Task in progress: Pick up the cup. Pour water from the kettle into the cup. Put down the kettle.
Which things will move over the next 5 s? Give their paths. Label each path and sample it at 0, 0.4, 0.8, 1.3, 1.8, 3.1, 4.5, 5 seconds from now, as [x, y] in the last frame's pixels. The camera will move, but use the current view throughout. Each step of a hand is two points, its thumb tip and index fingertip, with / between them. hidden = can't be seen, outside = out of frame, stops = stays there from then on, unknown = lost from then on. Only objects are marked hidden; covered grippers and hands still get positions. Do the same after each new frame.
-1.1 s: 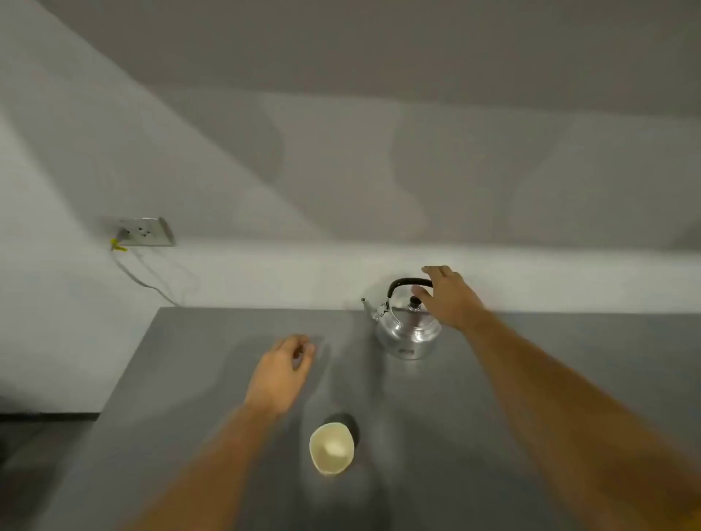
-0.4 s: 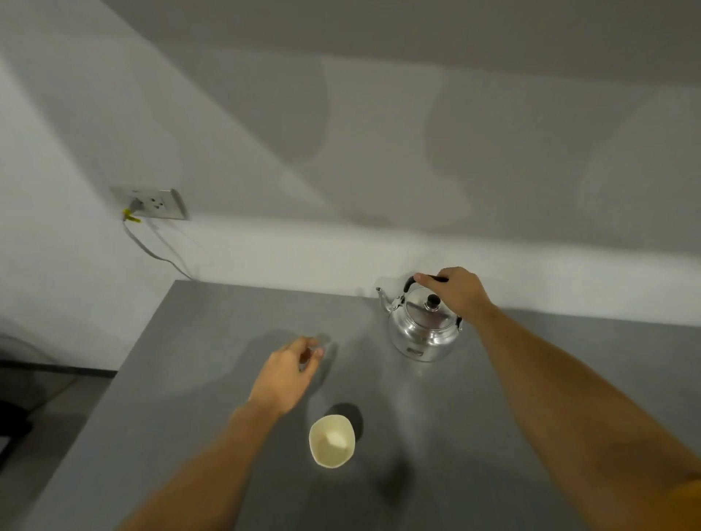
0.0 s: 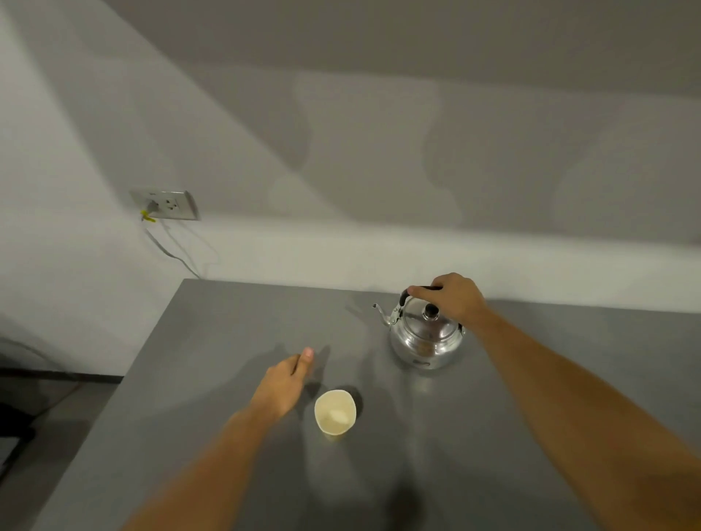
silver kettle with black handle: [425, 334] [430, 376] [430, 411] [432, 426] stops
left hand: [308, 350]/[314, 367] [333, 422]/[318, 392] [360, 453]/[338, 409] [357, 442]/[336, 410] stops
right hand: [409, 287]/[439, 305] [408, 324]/[443, 338] [392, 358]/[432, 367] [373, 385]/[416, 385] [368, 385]/[404, 382] [372, 392]/[401, 389] [372, 389]/[399, 387] [372, 384]/[417, 381]

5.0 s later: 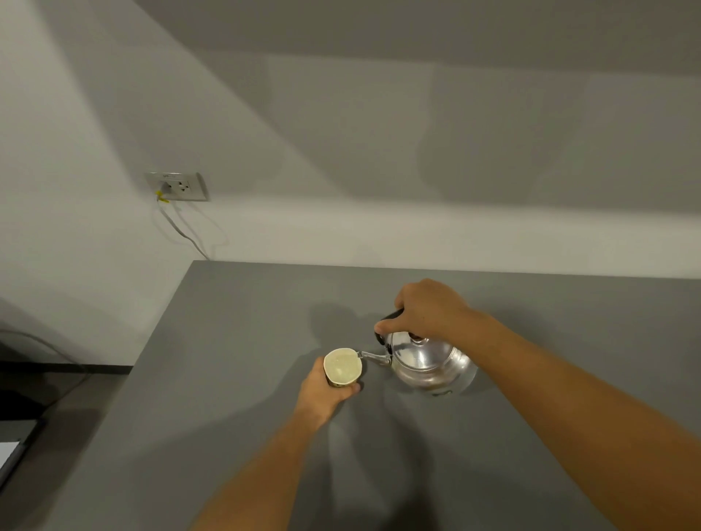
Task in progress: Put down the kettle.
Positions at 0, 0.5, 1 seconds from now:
silver kettle with black handle: [429, 358] [427, 316] [425, 273]
right hand: [376, 328]/[415, 322] [405, 270]/[442, 279] [413, 236]/[443, 247]

